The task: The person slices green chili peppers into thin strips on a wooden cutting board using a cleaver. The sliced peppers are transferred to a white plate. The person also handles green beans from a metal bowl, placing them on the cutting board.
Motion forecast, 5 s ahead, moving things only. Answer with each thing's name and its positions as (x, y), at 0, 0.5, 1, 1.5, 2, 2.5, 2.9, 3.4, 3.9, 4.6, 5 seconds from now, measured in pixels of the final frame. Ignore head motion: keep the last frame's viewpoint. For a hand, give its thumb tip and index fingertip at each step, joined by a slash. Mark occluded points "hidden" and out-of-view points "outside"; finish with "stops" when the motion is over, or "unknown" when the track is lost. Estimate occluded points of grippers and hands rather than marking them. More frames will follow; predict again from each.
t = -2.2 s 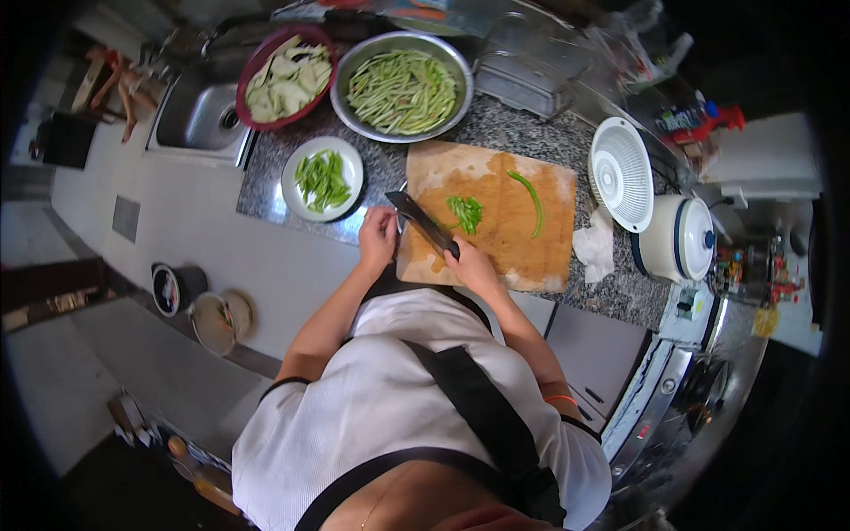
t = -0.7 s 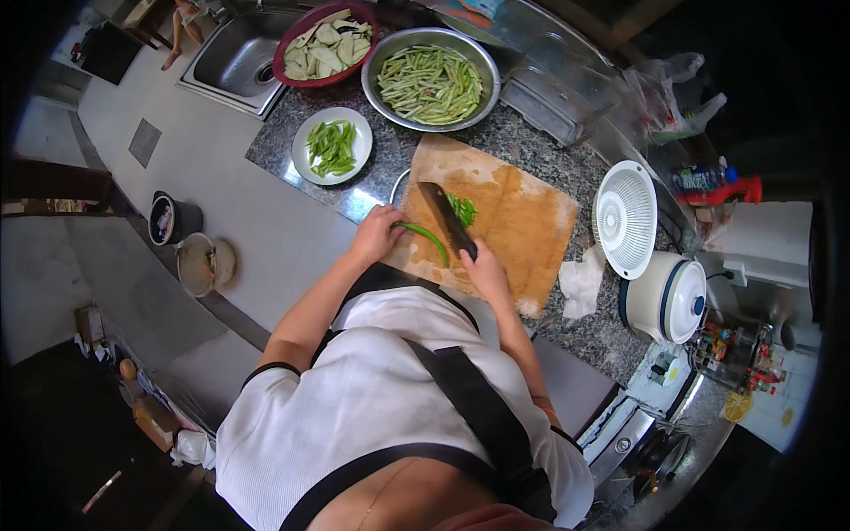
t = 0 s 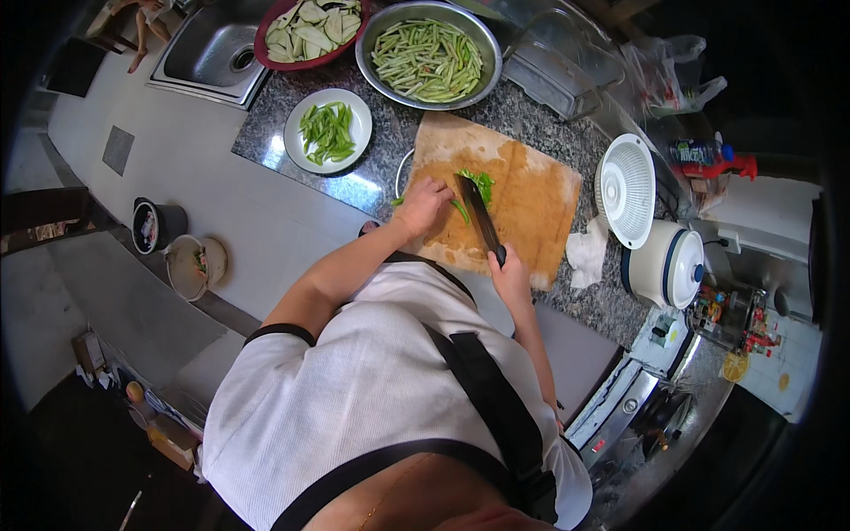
cleaver with black handle: (479, 216) (476, 218) (468, 203) (464, 194) (478, 186) (474, 207) (469, 210) (485, 202) (491, 204) (485, 206) (477, 208)
long green chili pepper: (449, 198) (446, 196) (448, 196) (444, 196) (427, 193) (440, 198) (426, 197) (426, 197) (448, 193) (449, 203) (440, 201)
left hand: (445, 205)/(452, 200) (451, 206)/(454, 203) (451, 206)/(454, 203) (450, 206)/(451, 203) (458, 211)/(459, 208) (429, 204)/(433, 194) (405, 197)/(406, 184) (404, 193)/(404, 189) (443, 201)/(443, 189) (434, 201)/(437, 194) (315, 109)/(297, 97)
right hand: (491, 253)/(501, 252) (488, 252)/(497, 255) (482, 240)/(490, 235) (477, 232)/(485, 227) (489, 225)/(496, 225) (484, 241)/(491, 240) (482, 247)/(493, 245) (490, 239)/(500, 239) (494, 245)/(502, 248) (490, 243)/(498, 246) (483, 245)/(495, 241)

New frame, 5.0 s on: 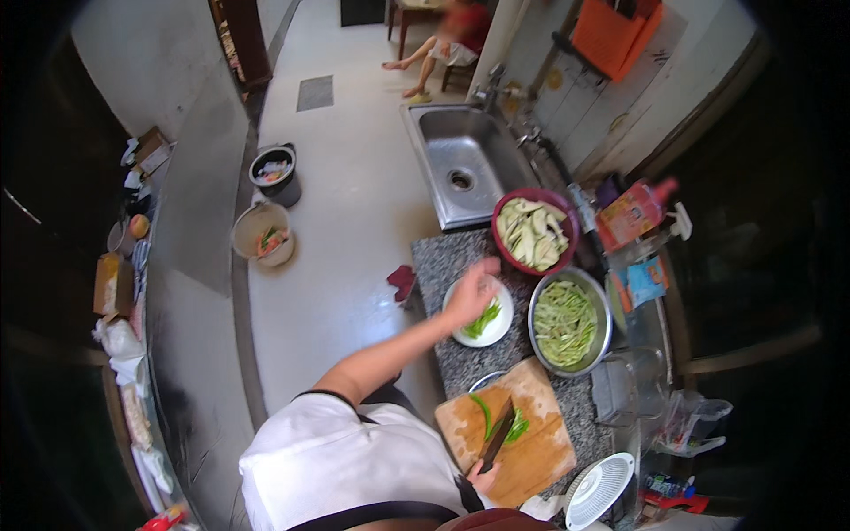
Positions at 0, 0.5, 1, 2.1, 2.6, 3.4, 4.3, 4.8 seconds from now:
cleaver with black handle: (499, 434) (504, 428) (519, 438) (490, 442) (491, 428) (495, 413) (492, 427) (494, 418)
left hand: (493, 293)/(491, 273) (484, 385)/(493, 372) (469, 395)/(477, 392) (477, 425)/(481, 424) (478, 425)/(482, 424) (480, 425)/(487, 422) (480, 409)/(483, 408) (477, 409)/(482, 409)
right hand: (481, 459)/(489, 462) (485, 458)/(488, 460) (500, 464)/(506, 462) (481, 471)/(488, 473) (482, 458)/(489, 458) (485, 446)/(494, 444) (482, 457)/(491, 457) (485, 450)/(492, 449)

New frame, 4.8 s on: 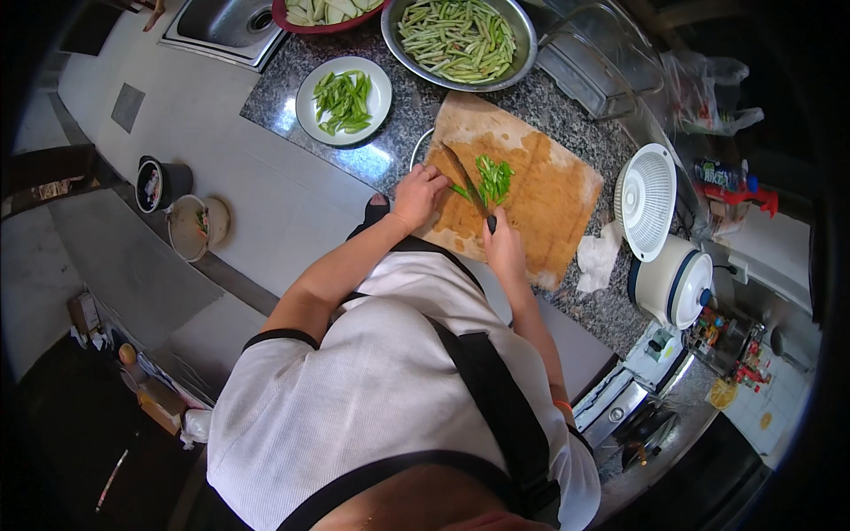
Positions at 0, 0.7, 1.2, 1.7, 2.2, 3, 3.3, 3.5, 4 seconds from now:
cleaver with black handle: (469, 186) (461, 187) (464, 187) (462, 186) (460, 185) (453, 174) (454, 181) (448, 171) (527, 226)
left hand: (443, 189)/(448, 185) (443, 193)/(448, 189) (451, 193)/(452, 189) (446, 191)/(449, 186) (443, 189)/(445, 185) (444, 185)/(443, 181) (440, 183)/(438, 180) (440, 183)/(439, 180) (452, 184)/(454, 156)
right hand: (486, 225)/(495, 219) (479, 225)/(487, 214) (484, 221)/(492, 214) (482, 224)/(491, 217) (481, 224)/(488, 215) (474, 213)/(482, 207) (474, 218)/(481, 212) (469, 208)/(476, 201) (516, 247)/(516, 254)

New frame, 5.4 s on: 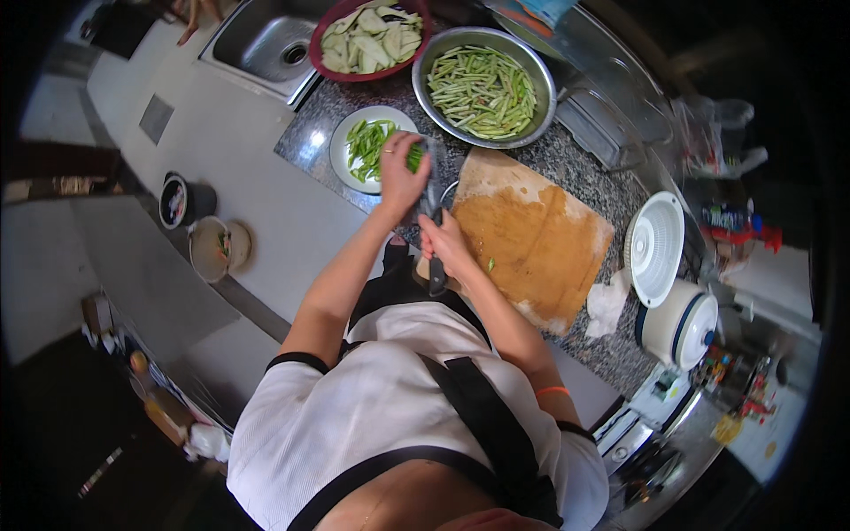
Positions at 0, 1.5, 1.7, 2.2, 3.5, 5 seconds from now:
cleaver with black handle: (430, 199) (543, 270) (537, 264) (526, 254) stops
pile of sliced green chili strips: (413, 158) (376, 150) stops
bunch of small green chilies: hidden hidden hidden hidden (506, 78) (469, 56)
left hand: (427, 158)/(420, 141) (494, 256)/(493, 254) (484, 228)/(482, 225) (389, 145)/(391, 141) (493, 69)/(503, 64) (470, 35)/(480, 45)
right hand: (419, 218)/(425, 223) (528, 292)/(526, 299) (521, 284)/(522, 291) (514, 276)/(518, 279) (507, 286)/(512, 290) (511, 284)/(517, 286)

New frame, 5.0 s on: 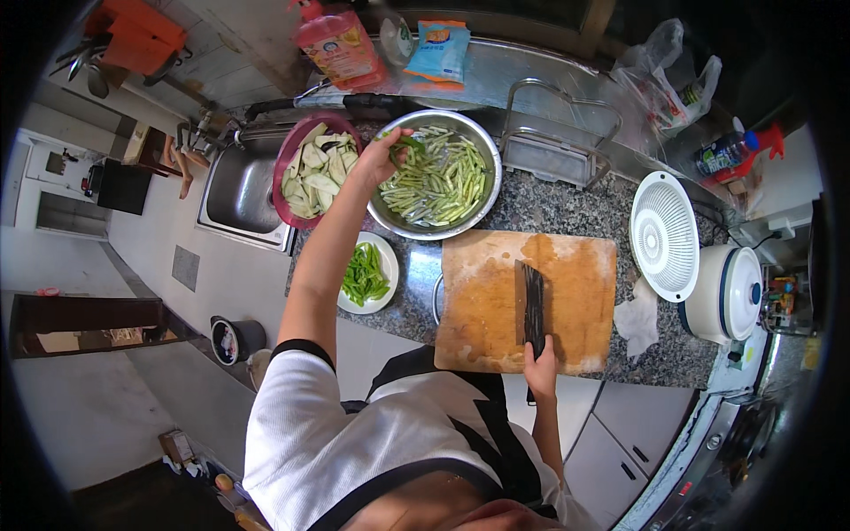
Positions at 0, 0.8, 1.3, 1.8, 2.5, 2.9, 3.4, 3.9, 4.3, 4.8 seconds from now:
cleaver with black handle: (531, 313) (544, 306) (565, 301) (561, 300) (555, 295) (528, 282) (536, 304) (521, 314) (506, 307) (502, 317)
bunch of small green chilies: (405, 150) (491, 275) (511, 297) (503, 302) (494, 304) (492, 308) (500, 305) (495, 315) stops
left hand: (397, 129)/(410, 133) (503, 260)/(506, 264) (508, 312)/(507, 281) (479, 328)/(482, 309) (486, 319)/(485, 300) (484, 324)/(480, 299) (498, 318)/(498, 301) (498, 325)/(493, 312) (502, 322)/(498, 313) (501, 321)/(500, 314)
right hand: (529, 343)/(538, 341) (542, 334)/(549, 334) (568, 332)/(577, 323) (566, 330)/(575, 320) (562, 329)/(572, 317) (549, 310)/(554, 296) (561, 327)/(566, 316) (534, 346)/(542, 333) (522, 347)/(529, 335) (520, 353)/(528, 344)

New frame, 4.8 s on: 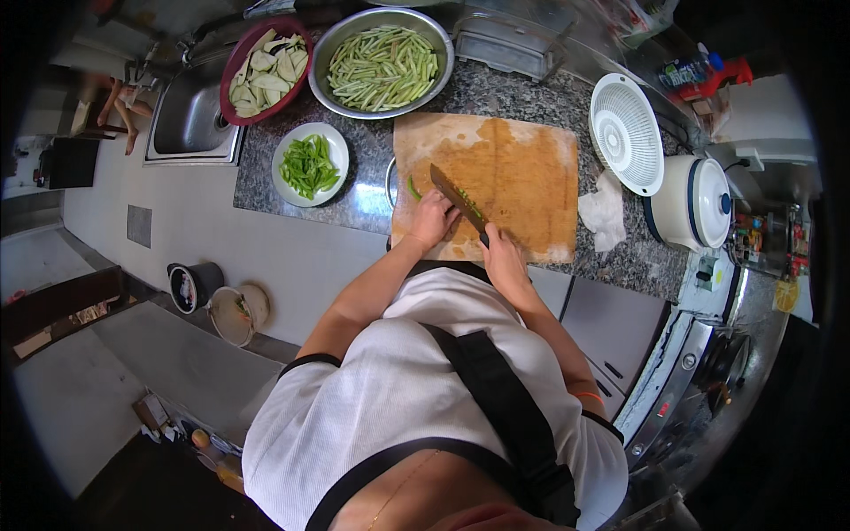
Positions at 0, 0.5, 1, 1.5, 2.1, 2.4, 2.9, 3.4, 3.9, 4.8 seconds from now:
cleaver with black handle: (460, 203) (457, 196) (458, 193) (462, 188) (458, 194) (448, 188) (460, 177) (457, 191) (453, 191) (448, 187)
right hand: (482, 241)/(489, 232) (480, 232)/(487, 225) (482, 227)/(488, 219) (483, 219)/(489, 214) (480, 224)/(486, 218) (471, 216)/(478, 210) (479, 207)/(486, 202) (481, 220)/(488, 214) (476, 217)/(483, 212) (469, 215)/(477, 209)

